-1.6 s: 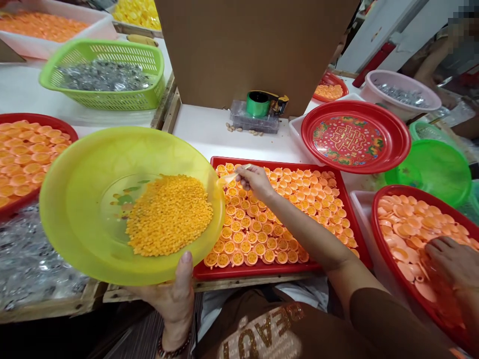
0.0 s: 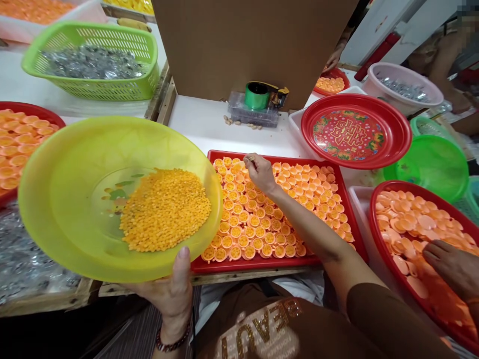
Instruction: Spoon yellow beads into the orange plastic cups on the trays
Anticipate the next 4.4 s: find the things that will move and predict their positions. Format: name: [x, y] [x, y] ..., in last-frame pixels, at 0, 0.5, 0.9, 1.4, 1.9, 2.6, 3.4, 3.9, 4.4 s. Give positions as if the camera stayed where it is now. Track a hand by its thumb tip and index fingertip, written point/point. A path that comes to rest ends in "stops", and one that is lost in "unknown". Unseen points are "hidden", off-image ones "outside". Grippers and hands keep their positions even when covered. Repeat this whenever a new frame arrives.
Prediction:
small translucent plastic spoon: [245, 165] [213, 198] [235, 178] [236, 175] [223, 183] [238, 173] [239, 195] [207, 201] [255, 170]
left hand: [188, 249]/[131, 245] [190, 250]/[142, 243] [191, 251]/[133, 244] [191, 251]/[126, 247] [190, 251]/[129, 243] [193, 251]/[128, 244] [193, 252]/[121, 245] [192, 251]/[117, 254] [189, 249]/[141, 240]
right hand: [246, 158]/[246, 164] [215, 190]/[217, 195] [238, 169]/[240, 177] [237, 168]/[238, 174] [227, 172]/[230, 180] [239, 173]/[238, 178] [242, 192]/[241, 198] [207, 194]/[209, 200] [259, 164]/[259, 169]

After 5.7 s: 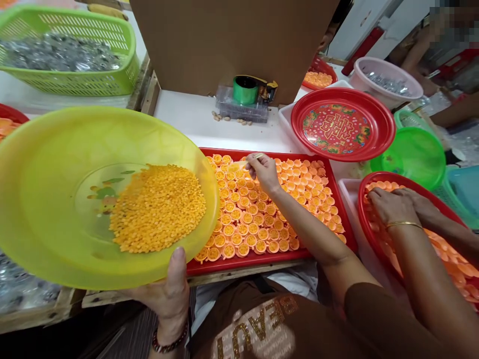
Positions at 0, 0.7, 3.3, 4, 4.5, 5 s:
yellow-green plastic basin of yellow beads: [103, 197] [104, 197] [106, 197] [110, 196] [117, 194] [116, 201]
small translucent plastic spoon: [242, 165] [223, 180] [243, 160] [249, 172] [247, 171] [222, 188]
left hand: [185, 250]/[122, 243] [188, 248]/[121, 245] [186, 249]/[134, 243] [186, 250]/[128, 244] [189, 248]/[134, 243] [181, 248]/[126, 240]
right hand: [247, 155]/[247, 162] [225, 170]/[227, 177] [248, 152]/[246, 158] [251, 164]/[252, 170] [247, 169]/[244, 175] [224, 177]/[227, 184]

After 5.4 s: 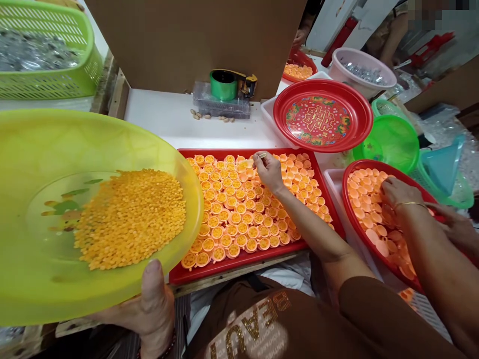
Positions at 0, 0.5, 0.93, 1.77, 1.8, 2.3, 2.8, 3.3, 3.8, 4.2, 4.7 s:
yellow-green plastic basin of yellow beads: [75, 215] [78, 215] [69, 212] [82, 214] [82, 213] [72, 211] [82, 215] [73, 210] [73, 211] [60, 208] [75, 214]
small translucent plastic spoon: [251, 163] [207, 186] [210, 188] [214, 186] [204, 193] [223, 186] [256, 169] [191, 210] [230, 175] [184, 205] [250, 159]
left hand: [163, 260]/[93, 262] [170, 260]/[96, 262] [168, 261]/[94, 266] [171, 263]/[104, 262] [171, 263]/[104, 261] [167, 260]/[103, 260] [170, 258]/[95, 261] [170, 259]/[103, 260] [168, 259]/[94, 266] [169, 259]/[94, 264] [170, 258]/[118, 259]
right hand: [254, 155]/[254, 162] [208, 178]/[211, 184] [210, 178]/[214, 183] [216, 179]/[216, 187] [206, 186]/[208, 194] [227, 173]/[229, 180] [258, 165]/[256, 168] [188, 200]/[193, 206] [231, 165]/[233, 172] [181, 197]/[186, 204] [251, 150]/[251, 156]

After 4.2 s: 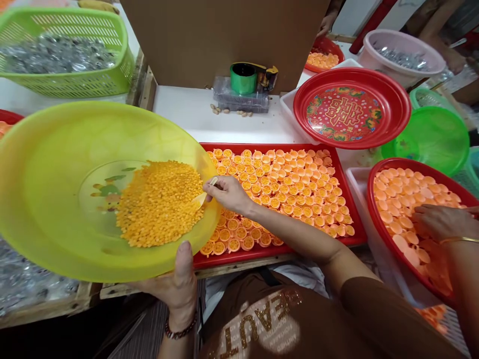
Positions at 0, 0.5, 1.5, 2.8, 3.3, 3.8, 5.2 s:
yellow-green plastic basin of yellow beads: [105, 190] [116, 196] [105, 193] [107, 192] [122, 197] [121, 198] [125, 196]
small translucent plastic spoon: [204, 195] [267, 153] [216, 185] [209, 193] [261, 160] [278, 146] [287, 156]
left hand: [191, 243]/[130, 241] [192, 243]/[150, 238] [190, 245]/[129, 243] [193, 243]/[130, 243] [195, 244]/[139, 235] [193, 242]/[146, 234] [193, 244]/[136, 239]
right hand: [201, 187]/[206, 194] [269, 144]/[269, 150] [217, 174]/[222, 180] [210, 184]/[212, 191] [263, 150]/[265, 157] [278, 143]/[275, 147] [289, 149]/[286, 156]

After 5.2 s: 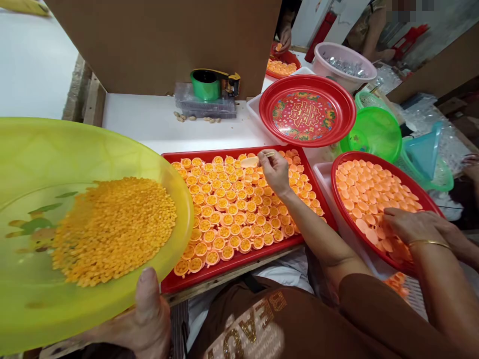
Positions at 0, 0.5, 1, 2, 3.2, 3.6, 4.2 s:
yellow-green plastic basin of yellow beads: [58, 231] [35, 227] [58, 230] hidden [84, 221] [131, 178] [181, 132]
small translucent plastic spoon: [256, 161] [180, 212] [258, 170] [179, 198] [270, 165] [218, 188] [279, 159]
left hand: [158, 271]/[78, 282] [157, 270]/[66, 290] [154, 272]/[107, 268] unknown
right hand: [257, 154]/[255, 161] [174, 202]/[183, 209] [263, 162]/[264, 170] [176, 194]/[178, 201] [272, 162]/[270, 168] [219, 181]/[221, 190] [281, 152]/[279, 161]

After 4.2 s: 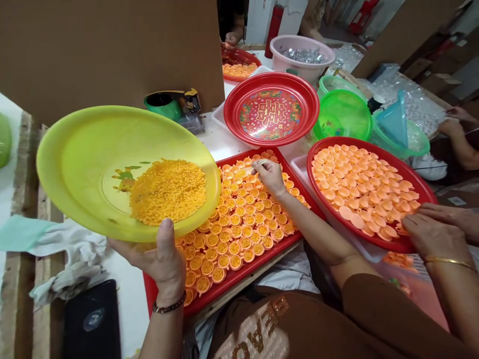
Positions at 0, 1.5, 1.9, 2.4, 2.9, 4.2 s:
yellow-green plastic basin of yellow beads: [129, 174] [134, 171] [141, 171] [137, 172] [139, 171] [143, 170]
small translucent plastic spoon: [251, 168] [233, 167] [206, 189] [235, 159] [211, 182] [203, 191]
left hand: [173, 222]/[116, 214] [183, 219]/[127, 216] [186, 219]/[129, 218] [184, 218]/[130, 214] [186, 220]/[130, 218] [188, 219]/[129, 219]
right hand: [250, 161]/[253, 169] [224, 165]/[227, 170] [203, 180]/[210, 189] [236, 148]/[236, 159] [211, 175]/[213, 182] [205, 183]/[209, 192]

